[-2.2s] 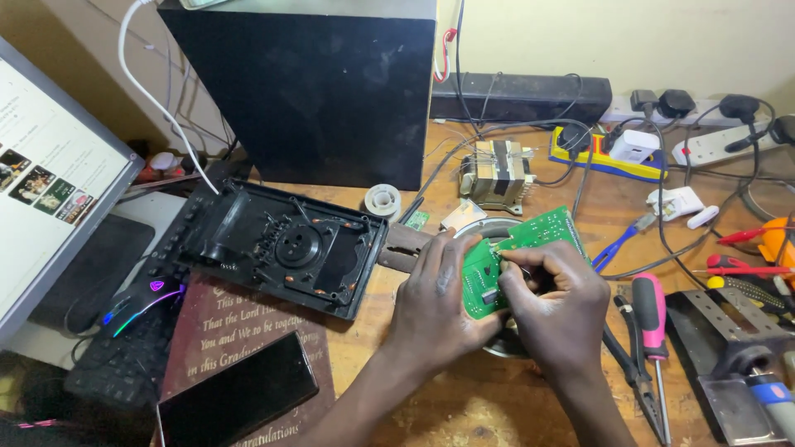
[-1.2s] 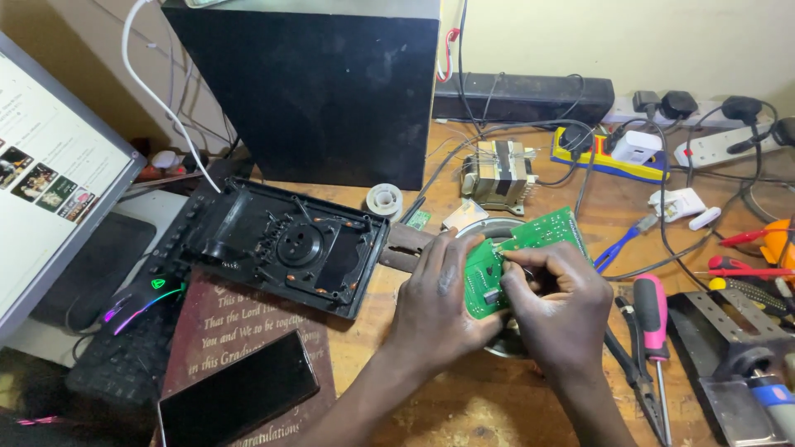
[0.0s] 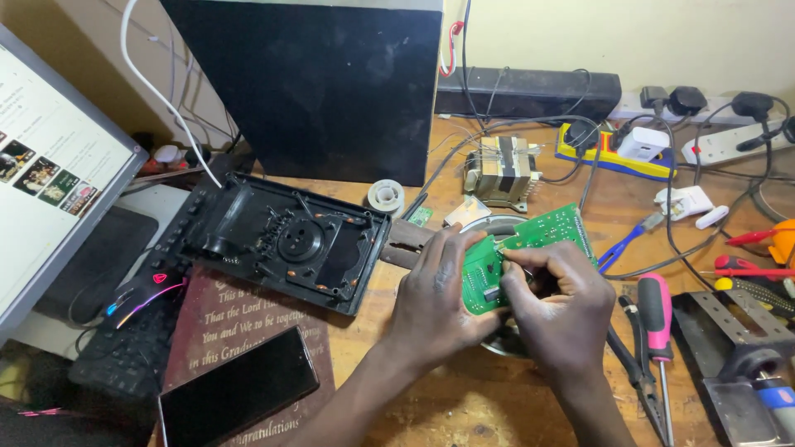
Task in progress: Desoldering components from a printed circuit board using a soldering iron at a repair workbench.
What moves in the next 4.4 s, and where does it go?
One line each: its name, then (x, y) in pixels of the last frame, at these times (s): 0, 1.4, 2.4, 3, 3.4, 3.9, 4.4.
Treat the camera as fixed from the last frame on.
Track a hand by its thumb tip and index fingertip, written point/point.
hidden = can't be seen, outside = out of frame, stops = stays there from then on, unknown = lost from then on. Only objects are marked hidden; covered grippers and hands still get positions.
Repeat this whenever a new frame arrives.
green printed circuit board: (522, 251) (533, 266) stops
blue toothbrush: (627, 241) (627, 241) (633, 264) (559, 297) (569, 303) (571, 304) (628, 295)
thin metal pick tool: (499, 252) (635, 313) hidden hidden hidden hidden hidden
left hand: (494, 308)/(481, 234) (523, 313)/(492, 237) stops
right hand: (518, 264)/(506, 257) (675, 349)/(638, 315) (675, 307)/(640, 271) (574, 310)/(574, 301) (583, 316)/(586, 303) (589, 311)/(592, 301) (646, 299)/(643, 293)

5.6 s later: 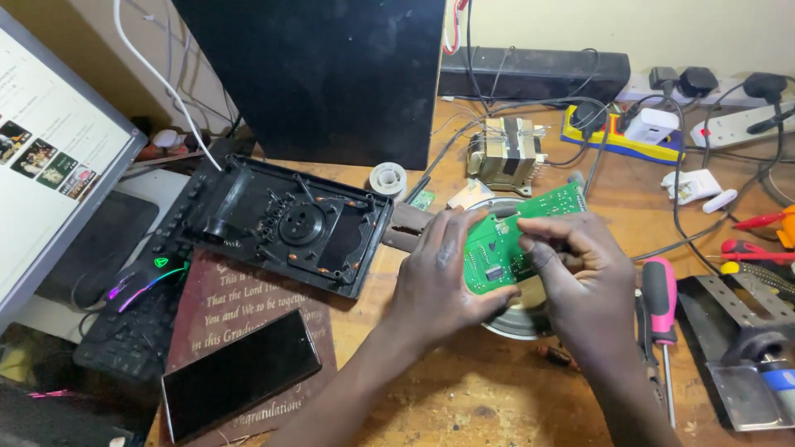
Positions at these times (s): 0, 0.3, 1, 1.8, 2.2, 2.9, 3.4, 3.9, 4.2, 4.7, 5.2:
left hand: (517, 294)/(487, 213) (515, 292)/(485, 213) (504, 284)/(484, 212) (496, 291)/(483, 215) stops
right hand: (525, 234)/(527, 217) (516, 240)/(521, 232) (518, 238)/(513, 236) stops

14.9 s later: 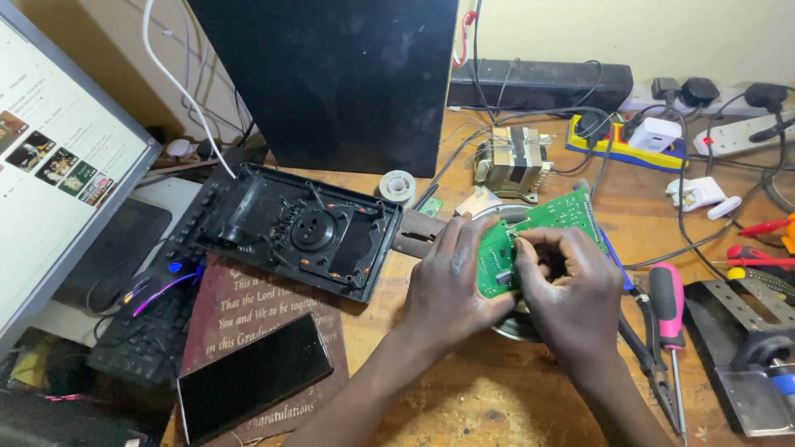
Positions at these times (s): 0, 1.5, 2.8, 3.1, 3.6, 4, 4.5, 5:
left hand: (507, 295)/(494, 222) (516, 294)/(491, 222) (527, 289)/(496, 216) (529, 288)/(492, 215) (527, 287)/(498, 211) (529, 287)/(499, 213) (526, 283)/(497, 210) (524, 282)/(499, 211)
right hand: (526, 244)/(525, 239) (514, 238)/(518, 230) (590, 224)/(592, 222) (576, 234)/(576, 212) (563, 240)/(559, 215) (540, 244)/(536, 229) (535, 241)/(532, 237) (533, 242)/(530, 242)

